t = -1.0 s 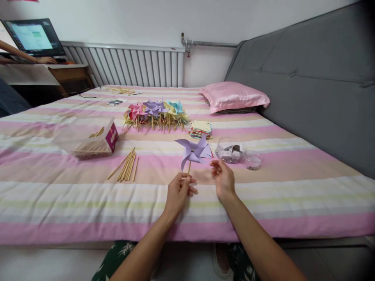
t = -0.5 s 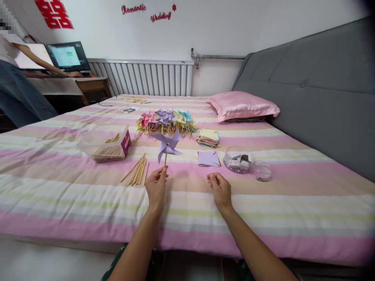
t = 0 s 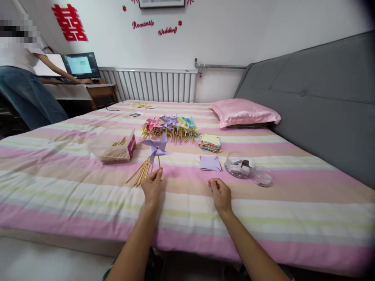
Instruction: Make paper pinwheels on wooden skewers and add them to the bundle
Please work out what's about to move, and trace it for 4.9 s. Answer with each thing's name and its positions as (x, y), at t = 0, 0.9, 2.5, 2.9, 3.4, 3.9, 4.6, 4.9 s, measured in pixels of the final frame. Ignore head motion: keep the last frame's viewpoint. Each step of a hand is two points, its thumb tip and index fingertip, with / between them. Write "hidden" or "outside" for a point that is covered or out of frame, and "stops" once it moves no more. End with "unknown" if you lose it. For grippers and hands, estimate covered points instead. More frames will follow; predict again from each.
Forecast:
purple pinwheel on wooden skewer: (157, 149) (162, 127) hidden (166, 124) stops
left hand: (162, 170)/(162, 169) (161, 144)/(161, 145) unknown
right hand: (212, 180)/(208, 183) (210, 181)/(207, 186) (206, 178)/(204, 185) (206, 178)/(204, 186) (213, 176)/(210, 177) (209, 166)/(210, 160) (210, 167)/(210, 164) (215, 165)/(212, 164)

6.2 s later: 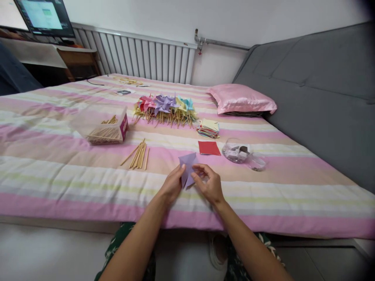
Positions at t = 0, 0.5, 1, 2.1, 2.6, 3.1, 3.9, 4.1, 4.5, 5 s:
purple paper square: (187, 169) (196, 172) (195, 172) (181, 162) (176, 161) (186, 164) (194, 179) (191, 175) stops
purple paper square: hidden hidden (198, 169) (231, 155) (208, 145) (211, 147) stops
left hand: (187, 164)/(193, 162) (186, 165)/(201, 161) (186, 165)/(200, 161) (176, 165)/(179, 160) (172, 162)/(175, 156) (181, 163)/(184, 162) (192, 171)/(191, 174) stops
right hand: (194, 174)/(194, 167) (194, 176)/(197, 166) (196, 174)/(196, 168) (231, 164)/(230, 164) (211, 153)/(209, 152) (198, 168)/(196, 166) (210, 168)/(208, 159) (211, 171)/(206, 165) (205, 183)/(201, 183) (211, 176)/(210, 171)

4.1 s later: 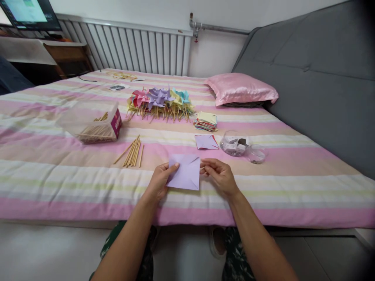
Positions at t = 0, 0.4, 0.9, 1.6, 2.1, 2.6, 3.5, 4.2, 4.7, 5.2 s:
purple paper square: (185, 172) (186, 174) (187, 172) (199, 163) (186, 175) (187, 172) (187, 166) (182, 180) (184, 184) (186, 183)
left hand: (182, 165)/(182, 166) (183, 166)/(183, 170) (183, 166)/(183, 169) (182, 165)/(182, 158) (174, 159)/(187, 164) (184, 168)/(186, 163) (181, 164)/(187, 164) (184, 173)/(185, 171) (186, 175)/(187, 179) (187, 175)/(187, 182)
right hand: (205, 167)/(201, 161) (200, 180)/(195, 180) (206, 172)/(205, 167) (211, 163)/(212, 161) (195, 184)/(191, 188) (198, 177)/(192, 175) (190, 173)/(192, 168) (199, 183)/(193, 181) (195, 189)/(194, 188) (193, 183)/(195, 186)

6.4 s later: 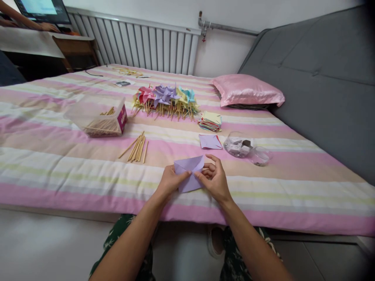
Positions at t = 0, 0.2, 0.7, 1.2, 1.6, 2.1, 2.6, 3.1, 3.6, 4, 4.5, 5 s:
purple paper square: (189, 173) (189, 171) (193, 172) (194, 173) (197, 184) (196, 184) (189, 171) stops
left hand: (193, 172)/(191, 170) (193, 171)/(190, 168) (198, 173)/(194, 172) (198, 174)/(195, 175) (195, 174)/(193, 181) (197, 180)/(194, 182) (189, 167)/(188, 167) (190, 170)/(190, 170) (194, 171)/(191, 174) (195, 172)/(194, 174) stops
right hand: (196, 173)/(204, 158) (195, 173)/(197, 173) (198, 172)/(199, 172) (197, 173)/(198, 174) (199, 180)/(196, 178) (196, 180)/(196, 180) (213, 166)/(211, 157) (199, 183)/(196, 181) (196, 176)/(197, 179) (196, 174)/(198, 179) stops

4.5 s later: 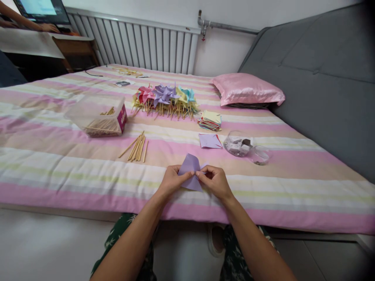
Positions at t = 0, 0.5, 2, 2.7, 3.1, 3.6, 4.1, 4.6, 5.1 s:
purple paper square: (191, 172) (191, 172) (194, 179) (193, 175) (185, 169) (185, 169) (188, 166) (190, 166) (191, 167)
left hand: (196, 172)/(194, 174) (196, 172)/(194, 173) (197, 175)/(194, 176) (194, 171)/(192, 170) (185, 163)/(183, 162) (186, 164)/(185, 163) (190, 165)/(188, 165) (191, 168)/(190, 168) (194, 169)/(193, 170)
right hand: (196, 173)/(199, 179) (196, 173)/(199, 176) (195, 174)/(197, 176) (200, 167)/(200, 174) (208, 171)/(206, 164) (191, 179)/(188, 177) (195, 171)/(194, 175) (196, 170)/(196, 175) (197, 169)/(197, 177)

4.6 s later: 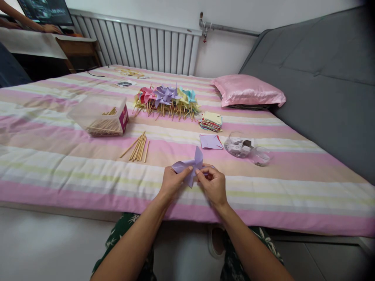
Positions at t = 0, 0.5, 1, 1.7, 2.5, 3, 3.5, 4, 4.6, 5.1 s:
purple paper square: (191, 166) (193, 167) (192, 168) (198, 170) (196, 182) (184, 168) (186, 168) (189, 165) (192, 165) (193, 165)
left hand: (192, 168)/(192, 168) (195, 170)/(194, 171) (194, 168)/(192, 168) (197, 171)/(197, 171) (199, 180)/(195, 183) (186, 164)/(182, 168) (187, 166)/(183, 172) (191, 167)/(190, 175) (194, 169)/(194, 175) (194, 170)/(195, 175)
right hand: (197, 171)/(197, 176) (198, 170)/(199, 178) (197, 171)/(201, 175) (201, 170)/(203, 172) (196, 179)/(201, 182) (198, 177)/(195, 171) (191, 177)/(190, 177) (196, 172)/(196, 174) stops

